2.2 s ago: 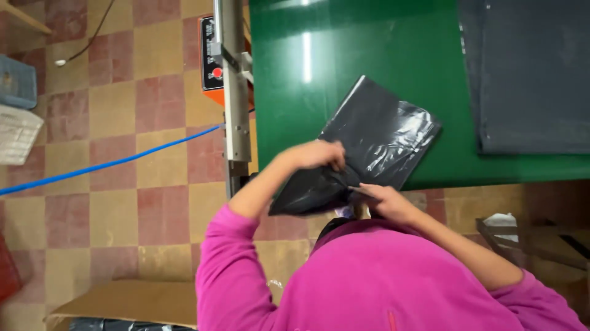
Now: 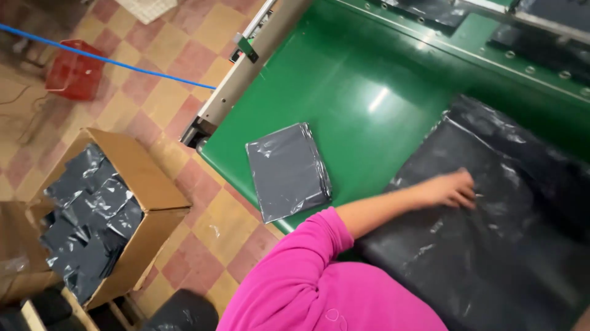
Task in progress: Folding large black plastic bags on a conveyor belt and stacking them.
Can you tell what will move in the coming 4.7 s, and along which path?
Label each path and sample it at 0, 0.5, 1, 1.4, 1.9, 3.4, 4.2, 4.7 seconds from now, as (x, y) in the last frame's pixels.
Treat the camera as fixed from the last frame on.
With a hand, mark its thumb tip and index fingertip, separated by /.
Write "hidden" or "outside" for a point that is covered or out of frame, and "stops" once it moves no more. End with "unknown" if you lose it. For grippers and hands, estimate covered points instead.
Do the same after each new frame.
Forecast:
large black plastic bag stack: (484, 221) (452, 272) (451, 283) (469, 320) (480, 329) (344, 249) outside outside
left hand: (465, 191)/(475, 194) (408, 170)/(412, 165) (359, 260)/(367, 257) (484, 292)/(455, 287) (482, 275)/(484, 257) (345, 226)/(357, 219) outside (318, 282)/(320, 278)
right hand: (553, 287)/(560, 283) outside (396, 314)/(420, 298) (397, 321)/(404, 313) outside (358, 263)/(410, 262) outside outside

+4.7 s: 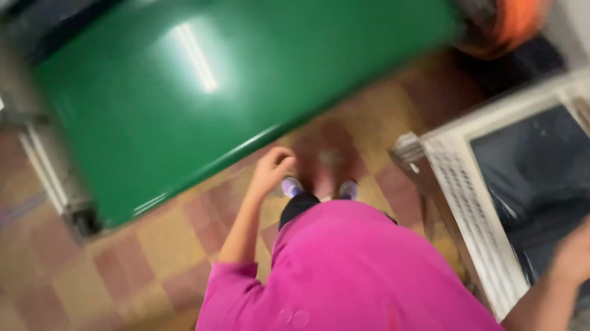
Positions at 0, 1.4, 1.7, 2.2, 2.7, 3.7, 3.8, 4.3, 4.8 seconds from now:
glossy black plastic bag stack: hidden (165, 38) (158, 41) (176, 53) (189, 57) (202, 78) (203, 91) (213, 97) (214, 98)
left hand: (290, 159)/(289, 156) (78, 19)/(107, 13) (99, 90)/(75, 87) (110, 151)/(107, 153) (116, 131)/(111, 131) (100, 55)/(151, 54) (75, 62)/(126, 58) (145, 80)/(114, 66) (167, 159)/(148, 129)
right hand: (550, 189)/(552, 187) outside (231, 79)/(240, 55) (247, 102)/(253, 72) (246, 57)/(256, 26) (194, 8)/outside (214, 59)/(204, 53) (219, 112)/(214, 98) (219, 92)/(217, 61)

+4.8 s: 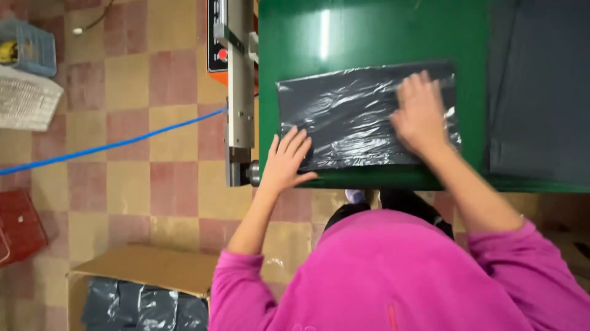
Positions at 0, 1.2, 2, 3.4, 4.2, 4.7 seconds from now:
glossy black plastic bag stack: (367, 117) (306, 112) stops
large black plastic bag stack: (541, 92) (528, 44) outside (540, 65) (561, 82) (514, 166)
left hand: (314, 167)/(307, 137) (420, 51)/(417, 25) outside (438, 146)/(447, 130) (519, 59)/(490, 52) (479, 141)/(469, 122)
right hand: (389, 116)/(398, 86) outside outside (493, 151)/(498, 118) (558, 148)/(551, 152) (538, 143)/(534, 128)

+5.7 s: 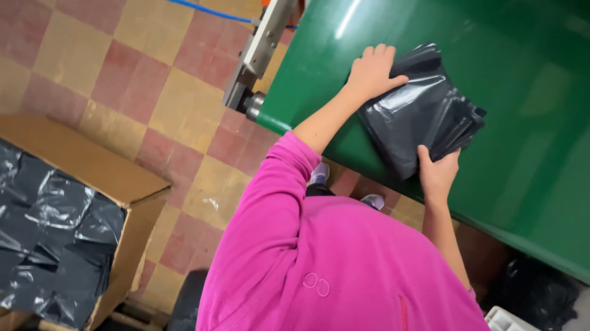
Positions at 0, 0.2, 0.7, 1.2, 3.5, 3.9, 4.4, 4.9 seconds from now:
large black plastic bag stack: (422, 112) (428, 118) (484, 260) outside hidden hidden hidden hidden
glossy black plastic bag stack: hidden hidden hidden hidden (361, 127) (365, 76) (369, 89) (398, 93)
left hand: (406, 80)/(393, 55) (407, 90)/(404, 66) (488, 248)/(507, 253) outside (333, 107)/(339, 98) (331, 38)/(319, 20) (246, 116)/(236, 114) (317, 111)/(306, 92)
right hand: (424, 148)/(455, 138) (441, 143)/(497, 128) (476, 267)/(513, 260) outside unknown

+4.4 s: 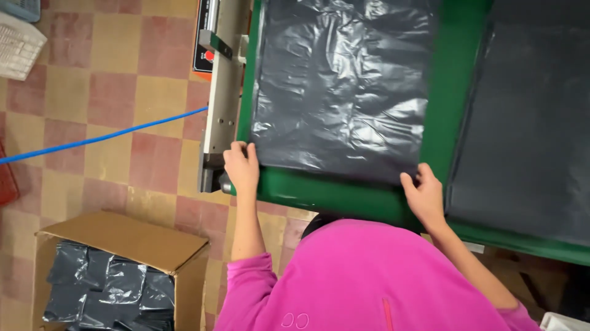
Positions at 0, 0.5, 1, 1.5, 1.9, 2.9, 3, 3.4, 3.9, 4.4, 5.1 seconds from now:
glossy black plastic bag stack: (343, 85) (364, 78) (355, 80) (375, 89) (379, 116) (383, 111) (375, 117) (385, 157) (398, 135) (327, 93) (327, 93)
large black plastic bag stack: (527, 124) (527, 124) (527, 124) (527, 124) (527, 124) (527, 124) (527, 124) (527, 124) (527, 124) (527, 112) (516, 77)
left hand: (253, 143)/(245, 145) (303, 117)/(288, 106) (415, 106)/(414, 64) (320, 12)/(360, 28) (290, 51)/(306, 57) (328, 144)/(314, 102) (313, 165)/(308, 126) (357, 152)/(348, 164) (352, 108)/(339, 109) (442, 48)/(449, 16) outside
right hand: (403, 174)/(412, 171) (437, 136)/(452, 131) (420, 4)/outside (436, 19)/(444, 2) (444, 146)/(437, 144) (446, 102)/(482, 77) (419, 125)/(444, 95) (363, 215)/(362, 194) (426, 164)/(402, 162) (578, 68)/(581, 59) outside

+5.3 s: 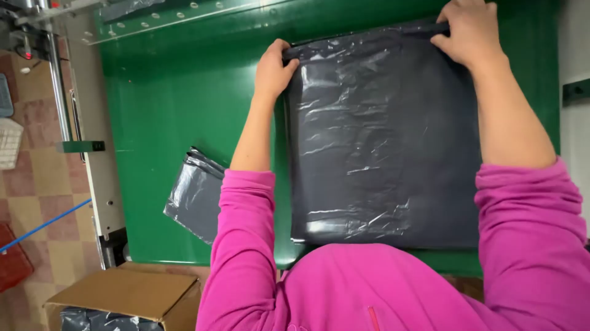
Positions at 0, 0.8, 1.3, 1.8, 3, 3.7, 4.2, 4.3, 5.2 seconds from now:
large black plastic bag stack: (385, 138) (376, 203) (387, 227) (417, 228) (219, 245) (235, 233) outside outside outside
left hand: (296, 62)/(286, 48) (279, 135)/(308, 139) (333, 261)/(334, 245) (406, 179)/(391, 199) (192, 201)/(183, 200) (232, 198)/(206, 183) outside outside outside
right hand: (437, 41)/(447, 31) (445, 228)/(437, 221) (416, 262)/(414, 241) (392, 266)/(397, 247) (285, 227)/(297, 206) (242, 257)/(245, 227) outside outside outside

